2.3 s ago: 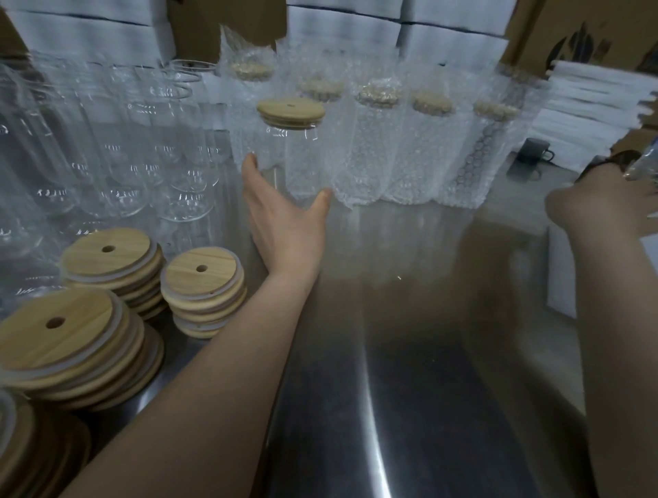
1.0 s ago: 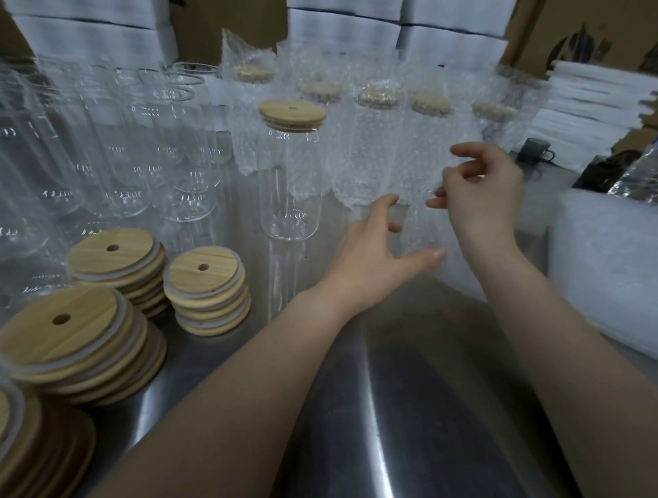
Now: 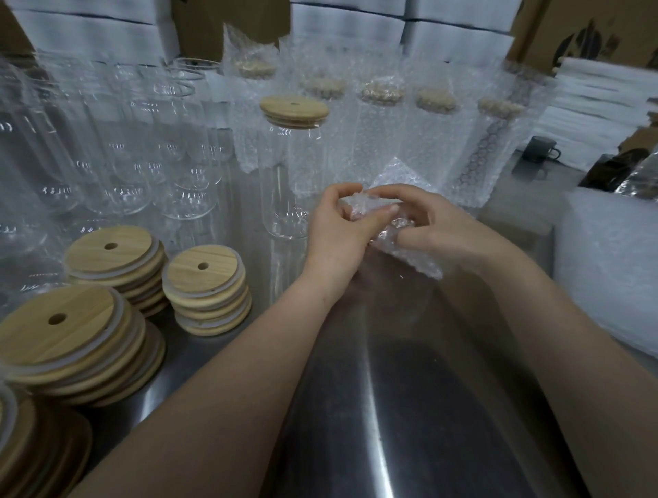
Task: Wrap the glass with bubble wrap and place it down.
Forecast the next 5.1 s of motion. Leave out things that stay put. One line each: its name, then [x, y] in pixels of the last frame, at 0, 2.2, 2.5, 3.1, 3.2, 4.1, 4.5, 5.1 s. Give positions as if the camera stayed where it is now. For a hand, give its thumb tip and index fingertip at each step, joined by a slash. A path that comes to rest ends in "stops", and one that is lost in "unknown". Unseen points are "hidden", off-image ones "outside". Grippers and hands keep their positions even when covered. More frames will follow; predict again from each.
glass jar with wooden lid: [293, 168] [315, 139] [398, 103] [414, 146] [419, 144] [418, 150] [435, 138] [434, 143]
bubble wrap pouch: [401, 221] [423, 209] [395, 233] [406, 236] [407, 236] [398, 227] [404, 224] [404, 226]
left hand: [395, 207]/[365, 188] [355, 226]/[363, 222] [363, 189]/[369, 217] [358, 189]/[356, 214] [359, 194]/[356, 200] [346, 200]/[339, 180] [361, 197]/[341, 173] [365, 216]/[340, 180]
right hand: [386, 241]/[366, 196] [283, 135]/[349, 88] [425, 80]/[401, 90] [419, 112]/[422, 100] [422, 112]/[429, 103] [400, 129]/[458, 98] [417, 119]/[479, 97] [410, 124]/[480, 100]

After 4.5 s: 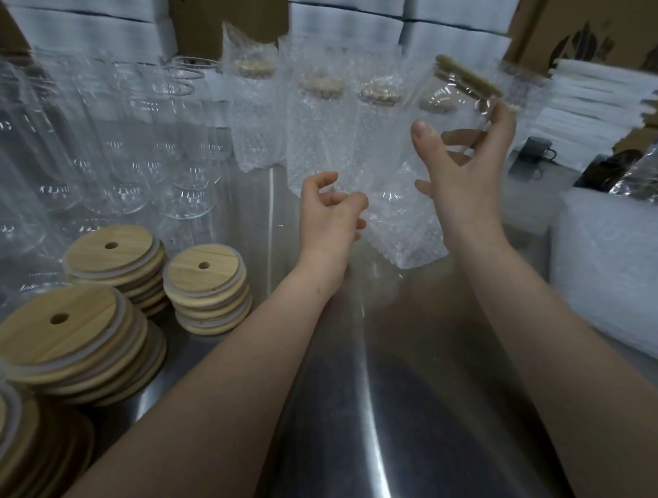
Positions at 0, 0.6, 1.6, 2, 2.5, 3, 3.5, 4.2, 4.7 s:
glass jar with wooden lid: [434, 139] [433, 143] [429, 146] [415, 143] [437, 130] [428, 134] [397, 161] [378, 182] [370, 188]
bubble wrap pouch: [403, 224] [403, 225] [403, 227] [396, 224] [390, 201] [390, 184] [383, 179] [375, 187] [375, 176]
left hand: [361, 197]/[340, 173] [364, 216]/[340, 179] [401, 226]/[363, 188] [414, 202]/[351, 152] [426, 236]/[343, 147] [426, 216]/[376, 168] [409, 206]/[376, 167] [394, 196]/[363, 158] [377, 163]/[343, 137]
right hand: [416, 119]/[478, 98] [409, 125]/[479, 101] [414, 127]/[475, 111] [390, 133]/[456, 96] [419, 120]/[490, 90] [407, 132]/[478, 77] [377, 162]/[429, 102] [409, 146]/[397, 115] [453, 117]/[466, 94]

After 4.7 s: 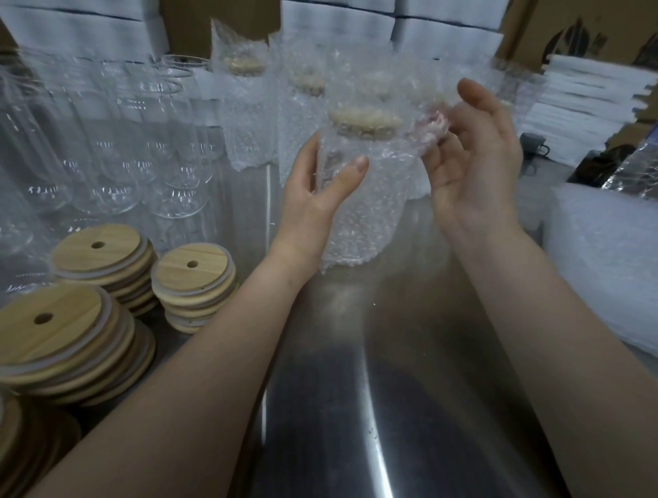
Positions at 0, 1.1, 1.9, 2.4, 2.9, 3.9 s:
glass jar with wooden lid: [360, 185] [369, 189] [367, 189] [373, 190] [362, 183] [244, 129]
bubble wrap pouch: [365, 173] [369, 175] [367, 178] [372, 182] [361, 175] [243, 124]
left hand: [365, 159]/[333, 134] [333, 121]/[334, 114] [326, 154]/[343, 137] [343, 147]/[349, 142] [372, 172]/[316, 146] [344, 211]/[342, 217]
right hand: [441, 113]/[453, 89] [425, 127]/[432, 113] [421, 150]/[416, 137] [355, 109]/[382, 142] [331, 138]/[368, 128] [211, 84]/[242, 72]

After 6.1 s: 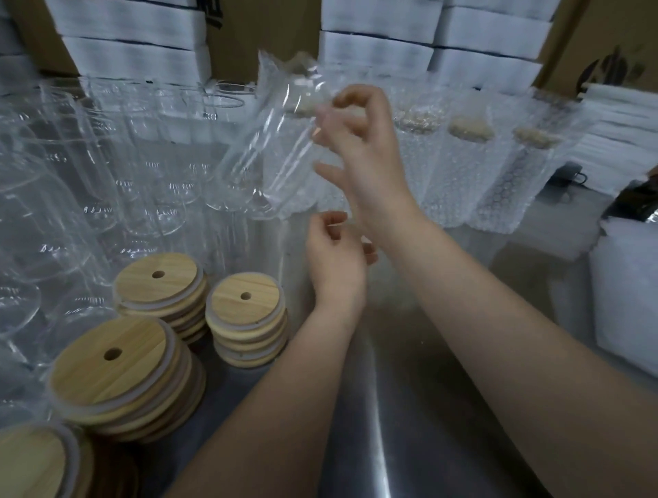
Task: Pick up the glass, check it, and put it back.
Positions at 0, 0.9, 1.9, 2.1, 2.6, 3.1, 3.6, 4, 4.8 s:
clear glass without lid: [272, 142] [387, 207] [376, 207] [386, 211] [398, 213] [396, 218] [399, 218] [403, 216] [408, 218]
left hand: [340, 228]/[345, 215] [400, 215]/[365, 199] [376, 186]/[377, 196] [379, 190]/[388, 200] [403, 196]/[378, 190] [404, 212]/[378, 207] [382, 198]/[375, 192] [434, 217]/[383, 184] [396, 207]/[391, 191]
right hand: [311, 112]/[330, 108] [421, 173]/[387, 182] [409, 181]/[395, 172] [424, 180]/[387, 176] [425, 181]/[424, 164] [437, 177]/[397, 173] [439, 179]/[399, 173] [439, 178]/[419, 172] [446, 180]/[399, 194]

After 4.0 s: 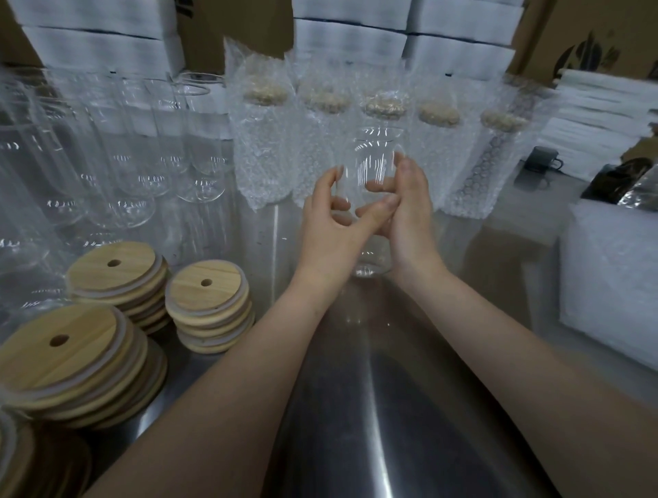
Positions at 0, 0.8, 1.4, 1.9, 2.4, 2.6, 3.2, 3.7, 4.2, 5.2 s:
left hand: [397, 199]/[349, 169] [360, 191]/[357, 176] [372, 196]/[344, 181] [355, 182]/[351, 169] [326, 181]/[344, 172] [387, 188]/[355, 177] [357, 179]/[373, 185] [338, 179]/[350, 175] [368, 181]/[368, 178] [408, 221]/[342, 153]
right hand: [401, 161]/[384, 156] [412, 164]/[367, 179] [416, 158]/[375, 170] [406, 166]/[372, 168] [414, 165]/[370, 174] [412, 160]/[375, 165] [404, 178]/[379, 191] [417, 157]/[366, 177] [420, 153]/[374, 180] [413, 149]/[377, 141]

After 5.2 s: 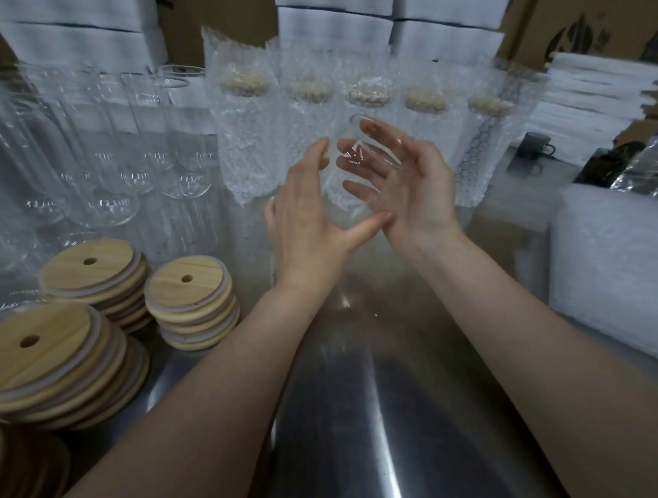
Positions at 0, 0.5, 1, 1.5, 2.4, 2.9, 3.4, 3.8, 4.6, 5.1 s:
clear glass without lid: [350, 180] [346, 185] [332, 179] [328, 165] [341, 187] [338, 178] [297, 173] [303, 185] [308, 197] [302, 196]
left hand: [392, 210]/[324, 142] [378, 220]/[342, 146] [361, 212]/[316, 140] [367, 192]/[290, 136] [372, 221]/[342, 146] [370, 206]/[319, 137] [313, 159]/[272, 161] [256, 152]/[291, 176] [266, 156]/[335, 183] [260, 162]/[329, 191]
right hand: [396, 136]/[358, 129] [389, 135]/[374, 145] [347, 154]/[349, 131] [364, 166]/[350, 126] [379, 131]/[381, 151] [359, 169]/[359, 126] [361, 162]/[340, 149] [301, 226]/[310, 154] [331, 186]/[310, 158] [323, 230]/[307, 158]

